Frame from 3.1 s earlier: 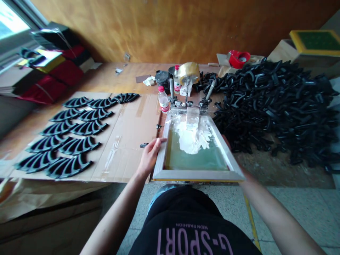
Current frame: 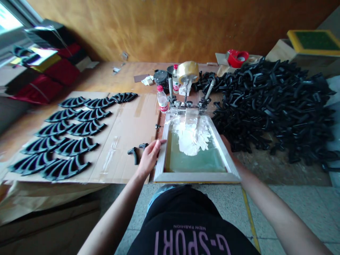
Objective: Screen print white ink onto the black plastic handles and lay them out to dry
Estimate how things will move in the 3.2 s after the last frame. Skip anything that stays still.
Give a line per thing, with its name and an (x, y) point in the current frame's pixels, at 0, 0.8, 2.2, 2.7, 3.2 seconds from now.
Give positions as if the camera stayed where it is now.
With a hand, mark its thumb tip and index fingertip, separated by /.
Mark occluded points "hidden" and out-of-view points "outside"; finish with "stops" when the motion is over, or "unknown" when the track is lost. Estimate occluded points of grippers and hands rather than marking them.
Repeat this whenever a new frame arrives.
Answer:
aluminium screen printing frame: (194, 147) (189, 147) (191, 111) (191, 111) (193, 148)
small ink squeegee: (191, 118) (187, 147) (193, 96) stops
black plastic handle: hidden hidden (237, 140) (198, 148) hidden
left hand: (161, 142)/(166, 140) (168, 152)/(165, 146) (139, 155)/(140, 161) (141, 131)/(145, 137) (162, 144)/(165, 140)
right hand: (214, 135)/(210, 132) (194, 151)/(190, 152) (233, 135)/(230, 137) (205, 146)/(200, 143) (214, 132)/(210, 128)

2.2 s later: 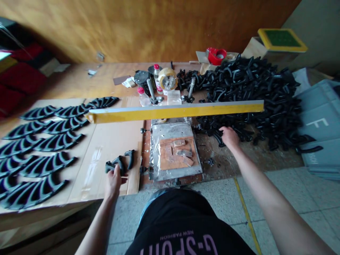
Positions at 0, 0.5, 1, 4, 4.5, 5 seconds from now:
aluminium screen printing frame: (175, 111) (175, 111) (181, 148) (184, 146) (179, 147) (179, 147)
small ink squeegee: (174, 98) (174, 98) (174, 98) (174, 98) (174, 154) (176, 151)
black plastic handle: (219, 137) (184, 150) hidden (98, 180) stops
left hand: (123, 165)/(125, 171) (121, 139)/(128, 145) (145, 150)/(149, 145) (142, 151)/(148, 147) (154, 160)/(151, 153) (154, 159)/(151, 152)
right hand: (218, 132)/(215, 133) (192, 145)/(187, 143) (199, 131)/(196, 127) (200, 136)/(196, 132) (182, 151)/(179, 154) (177, 152)/(173, 150)

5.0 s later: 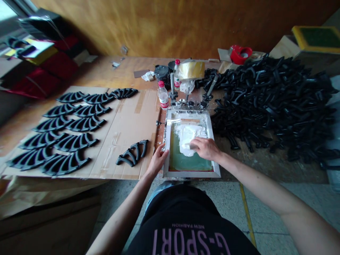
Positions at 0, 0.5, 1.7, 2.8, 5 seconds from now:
aluminium screen printing frame: (190, 143) (218, 99) (226, 100) (226, 100) (193, 142)
small ink squeegee: (192, 145) hidden hidden hidden (193, 115)
black plastic handle: (144, 147) (144, 147) (144, 147) (141, 146) (131, 102)
black plastic handle: (137, 151) (137, 151) (137, 151) (130, 148) (127, 102)
black plastic handle: (130, 155) (130, 155) (130, 155) (124, 150) (122, 103)
black plastic handle: (124, 160) (124, 160) (124, 160) (115, 154) (117, 103)
black plastic handle: hidden (193, 145) (120, 161) (115, 161) (113, 104)
black plastic handle: hidden hidden (228, 143) (191, 145) hidden
left hand: (169, 150)/(166, 144) (146, 106)/(163, 107) (126, 160)/(122, 164) (145, 155)/(138, 152) (161, 132)/(166, 132)
right hand: (191, 147)/(188, 144) (205, 135)/(208, 136) (227, 144)/(228, 140) (146, 156)/(145, 155) (220, 125)/(217, 121)

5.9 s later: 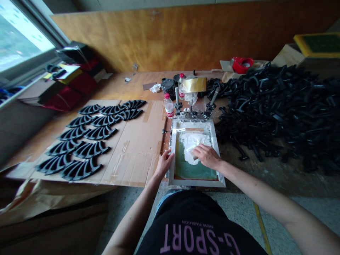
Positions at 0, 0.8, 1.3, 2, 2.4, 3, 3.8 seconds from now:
aluminium screen printing frame: (195, 152) (214, 121) (191, 118) (210, 112) (194, 152) (195, 152) (220, 110)
small ink squeegee: (194, 153) (199, 105) (199, 105) (199, 105) (199, 105) (198, 153) (196, 102)
black plastic handle: hidden (196, 151) hidden hidden (151, 154) stops
black plastic handle: hidden hidden hidden (196, 152) hidden hidden (143, 157)
left hand: (174, 154)/(173, 151) (161, 120)/(168, 122) unknown
right hand: (199, 156)/(196, 158) (203, 152)/(208, 152) (234, 146)/(233, 144) (201, 155)/(194, 153) (211, 134)/(211, 124) (202, 155)/(200, 157) (210, 141)/(212, 141)

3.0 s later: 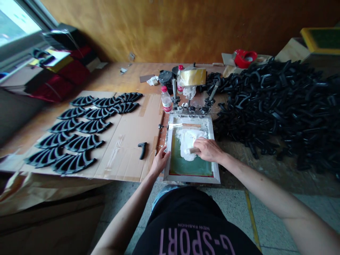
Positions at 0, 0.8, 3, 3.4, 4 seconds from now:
aluminium screen printing frame: (191, 148) (219, 105) (206, 112) (195, 149) (191, 148)
small ink squeegee: (193, 149) (194, 96) (194, 96) (194, 96) (196, 154)
left hand: (169, 152)/(167, 147) (150, 110)/(162, 110) (152, 108)/(161, 121) (163, 141)/(167, 139) (170, 151)/(167, 146)
right hand: (198, 151)/(196, 154) (207, 138)/(209, 138) (198, 154)/(189, 149) unknown

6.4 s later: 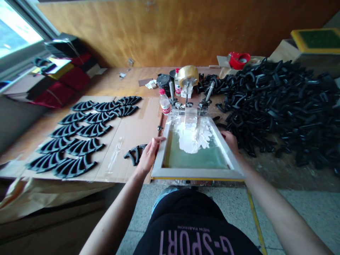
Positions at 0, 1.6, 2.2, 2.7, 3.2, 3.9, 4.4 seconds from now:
aluminium screen printing frame: (195, 147) (209, 111) (214, 107) (214, 107) (195, 147) (190, 147) (192, 148)
small ink squeegee: (191, 118) (191, 118) (191, 118) (191, 118) (191, 118) (193, 152) (191, 125)
black plastic handle: hidden (191, 148) (121, 166) (123, 164) (125, 160) stops
black plastic handle: hidden hidden (225, 147) (196, 147) hidden hidden hidden
left hand: (157, 140)/(165, 138) (152, 119)/(161, 117) (126, 161)/(131, 166) (141, 139)/(142, 145) (158, 143)/(165, 142) (168, 155)/(167, 150) (164, 149)/(163, 143)
right hand: (217, 132)/(213, 128) (198, 149)/(201, 148) (225, 146)/(220, 144) (202, 146)/(198, 143) (215, 138)/(209, 137) (195, 153)/(193, 155) (192, 127)/(191, 116)

